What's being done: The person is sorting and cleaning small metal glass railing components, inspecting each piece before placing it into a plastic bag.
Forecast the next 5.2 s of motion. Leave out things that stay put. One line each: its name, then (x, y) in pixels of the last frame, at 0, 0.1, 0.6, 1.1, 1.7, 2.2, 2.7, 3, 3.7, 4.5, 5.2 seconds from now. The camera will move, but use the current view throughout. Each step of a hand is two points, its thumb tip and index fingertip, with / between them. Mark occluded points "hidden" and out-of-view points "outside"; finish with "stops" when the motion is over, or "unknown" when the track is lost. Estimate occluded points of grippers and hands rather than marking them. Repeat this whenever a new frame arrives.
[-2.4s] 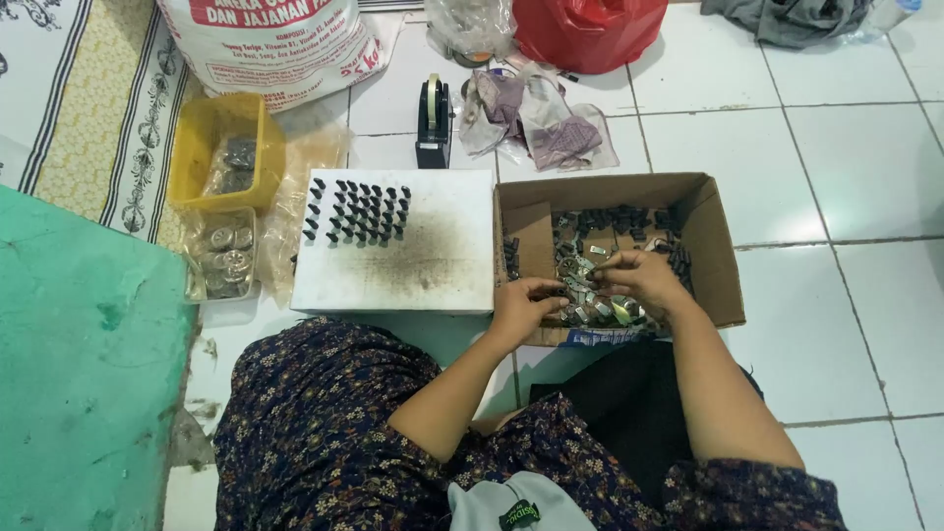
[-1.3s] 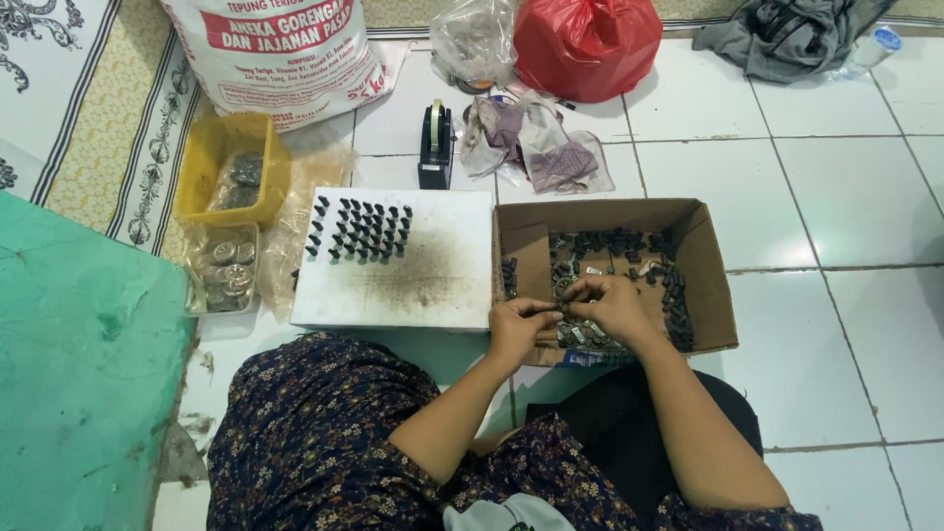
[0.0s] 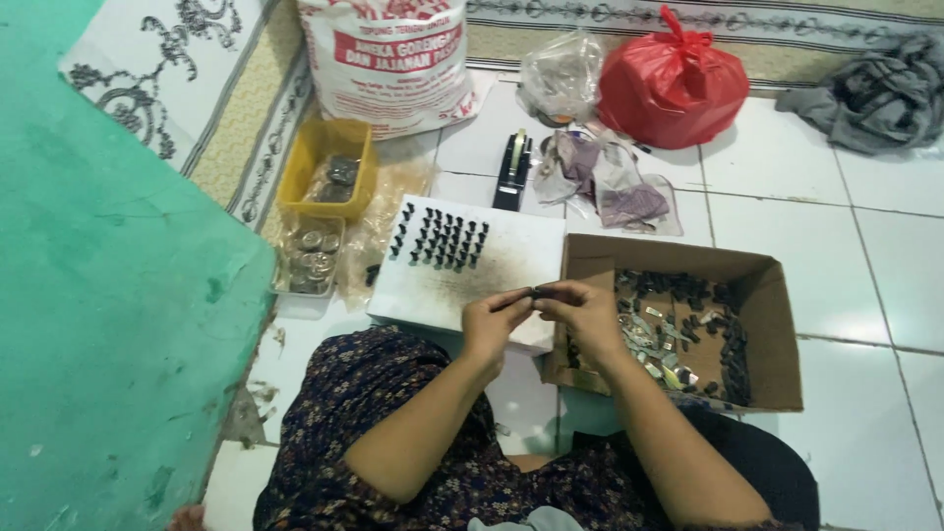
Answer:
small clear plastic bag: hidden hidden hidden hidden hidden hidden hidden (334, 227) (541, 323) (517, 419) (526, 384)
small black metal component: (534, 294) (502, 291) (470, 268) stops
left hand: (533, 302)/(527, 291) (501, 299)/(495, 289) (465, 291)/(462, 283) (456, 283)/(454, 282) (365, 248)/(365, 237) (325, 226)/(328, 231) (326, 243)/(317, 244) (353, 246)/(337, 241) (507, 365)/(500, 357) (536, 408)/(513, 364) (513, 395)/(519, 372)
right hand: (532, 304)/(538, 286) (503, 302)/(508, 285) (470, 272)/(475, 264) (480, 277)/(483, 268) (446, 332)/(445, 317) (349, 233)/(357, 231) (335, 236)/(352, 237) (314, 214)/(330, 214) (552, 342)/(549, 327) (517, 426)/(517, 413) (532, 414)/(542, 396)

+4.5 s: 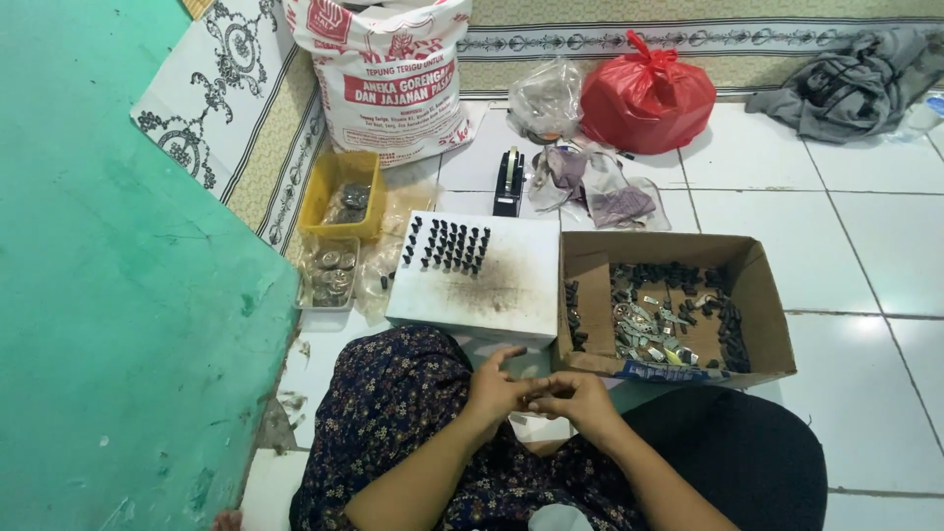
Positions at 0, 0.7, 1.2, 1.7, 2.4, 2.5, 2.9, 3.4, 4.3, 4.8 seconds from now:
small clear plastic bag: (531, 398) (537, 366) (537, 365) (531, 359) (473, 314) (462, 307) (500, 323) (479, 299) (486, 301) (479, 304)
bunch of black metal components: (481, 248) (481, 248) (481, 248) (481, 248) (481, 248) (481, 248) (481, 248) (486, 248) (509, 262) (485, 282)
left hand: (547, 383)/(524, 349) (526, 377)/(529, 354) (537, 384)/(526, 365) (525, 384)/(520, 346) (461, 334)/(472, 334) (453, 338)/(458, 331) (489, 337)/(493, 335) (466, 305)/(468, 300) (479, 307)/(477, 297) (482, 306)/(476, 290)
right hand: (532, 405)/(531, 394) (545, 395)/(553, 377) (544, 378)/(550, 349) (539, 381)/(545, 347) (478, 346)/(482, 306) (472, 316)/(478, 277) (465, 282)/(476, 211) (471, 269)/(485, 234) (512, 265)/(504, 257) (479, 292)/(475, 280)

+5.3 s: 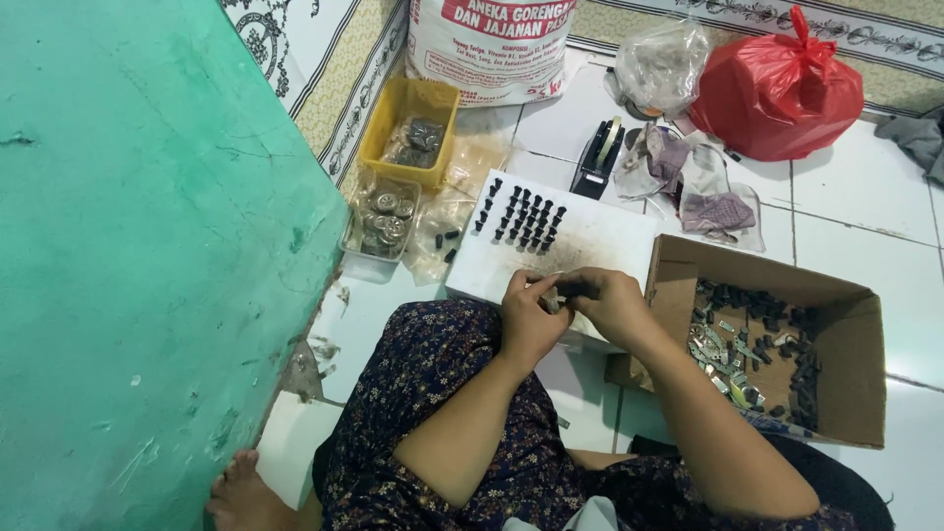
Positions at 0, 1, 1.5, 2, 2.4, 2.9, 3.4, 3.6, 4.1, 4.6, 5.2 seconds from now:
bunch of black metal components: (552, 230) (552, 230) (561, 232) (559, 237) (555, 233) (582, 235) (565, 282) hidden hidden hidden hidden
right hand: (567, 303)/(559, 283) (547, 259)/(569, 196) (543, 258)/(559, 216) (557, 247)/(554, 225) (552, 240)/(548, 227) (580, 241)/(583, 231) (567, 292)/(559, 271) (572, 283)/(563, 257) (509, 256)/(520, 187) (511, 242)/(520, 208) (551, 244)/(540, 225)

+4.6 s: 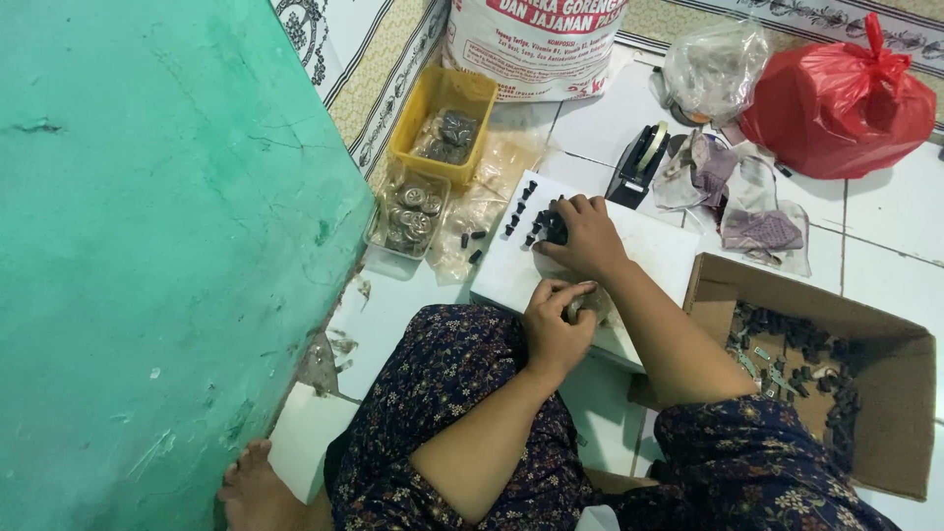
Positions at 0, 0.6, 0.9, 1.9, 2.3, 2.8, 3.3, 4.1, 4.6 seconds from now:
small clear plastic bag: (590, 305) (593, 304) (591, 303) (586, 308) (577, 299) (575, 301) (566, 292) (569, 293) (580, 300)
bunch of black metal components: (555, 226) (580, 242) (596, 243) (594, 269) (594, 273) (588, 269) hidden hidden hidden
left hand: (580, 311)/(592, 288) (577, 310)/(589, 286) (579, 309)/(587, 281) (581, 303)/(576, 266) (579, 301)/(576, 264) (574, 303)/(572, 269) (554, 301)/(558, 275) (555, 301)/(559, 275) (562, 303)/(567, 275)
right hand: (542, 248)/(554, 212) (583, 252)/(573, 232) (591, 254)/(587, 236) (588, 283)/(585, 265) (587, 300)/(582, 267) (586, 288)/(581, 267) (527, 238)/(551, 191) (560, 264)/(555, 245) (594, 288)/(587, 262)

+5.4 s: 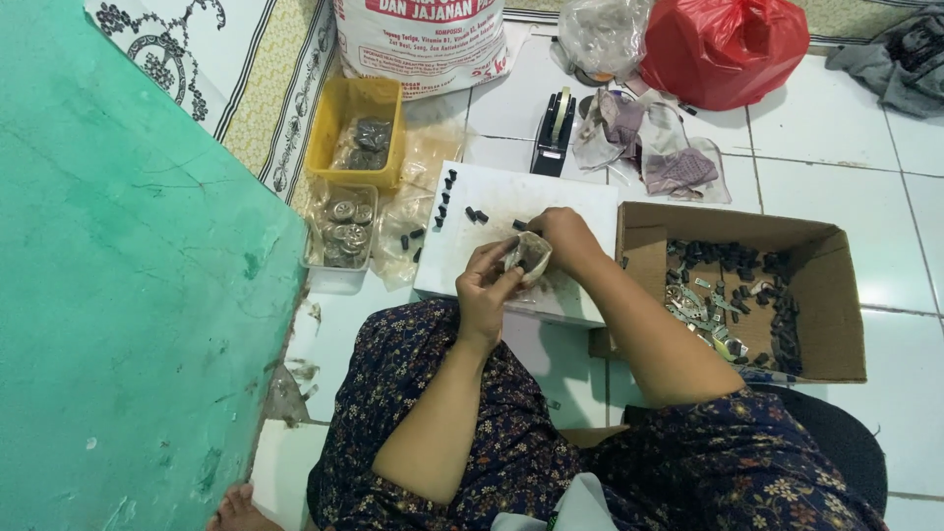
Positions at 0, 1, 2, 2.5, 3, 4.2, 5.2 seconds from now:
small clear plastic bag: (528, 260) (514, 272) (510, 272) (504, 265) (496, 273) (496, 262) (497, 272)
left hand: (524, 269)/(514, 238) (514, 268)/(501, 234) (492, 281)/(500, 266) (487, 271)/(489, 251) (486, 265)/(482, 241) (480, 270)/(477, 239) (489, 271)/(482, 240)
right hand: (527, 242)/(527, 235) (523, 252)/(510, 235) (498, 230)/(489, 196) (508, 239)/(496, 216) (506, 227)/(506, 205) (529, 248)/(532, 239) (518, 237)/(520, 213)

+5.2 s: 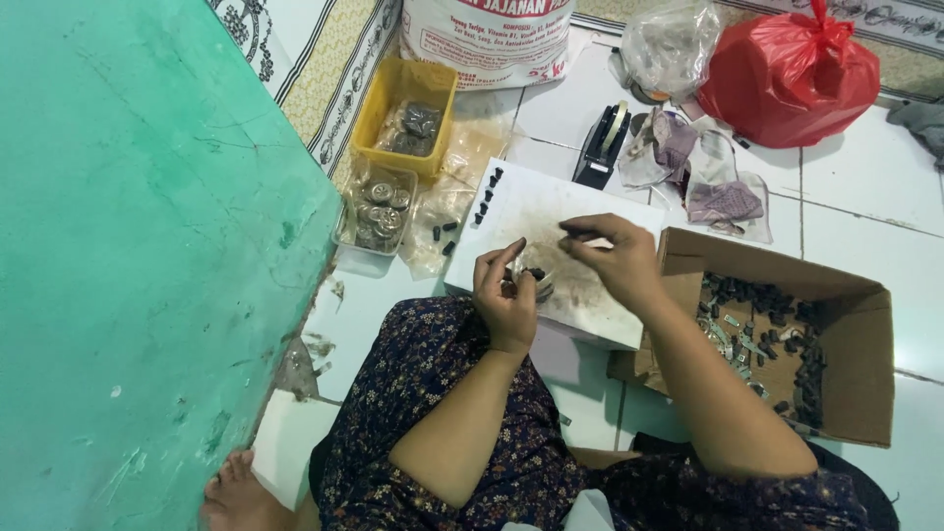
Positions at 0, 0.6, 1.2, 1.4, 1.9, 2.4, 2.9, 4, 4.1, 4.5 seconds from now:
small clear plastic bag: (534, 277) (528, 265) (530, 264) (531, 263) (530, 265) (530, 263) (530, 265) (579, 298) (594, 302) (607, 297)
bunch of black metal components: (487, 196) (487, 196) (485, 201) (500, 213) (517, 187) (499, 198) (548, 203) hidden hidden hidden
left hand: (526, 275)/(523, 243) (513, 278)/(514, 244) (513, 277)/(515, 246) (515, 278)/(517, 248) (517, 281)/(519, 250) (513, 277)/(517, 245) (512, 267)/(513, 242) (574, 279)/(586, 242) (584, 283)/(599, 252) (618, 328)/(609, 296)
right hand: (561, 245)/(566, 222) (503, 197)/(500, 161) (477, 224)/(472, 213) (498, 223)/(492, 214) (517, 192)/(509, 182) (494, 206)/(490, 196) (538, 217)/(538, 197) (624, 313)/(619, 295) (621, 311)/(620, 301) (644, 298)/(638, 295)

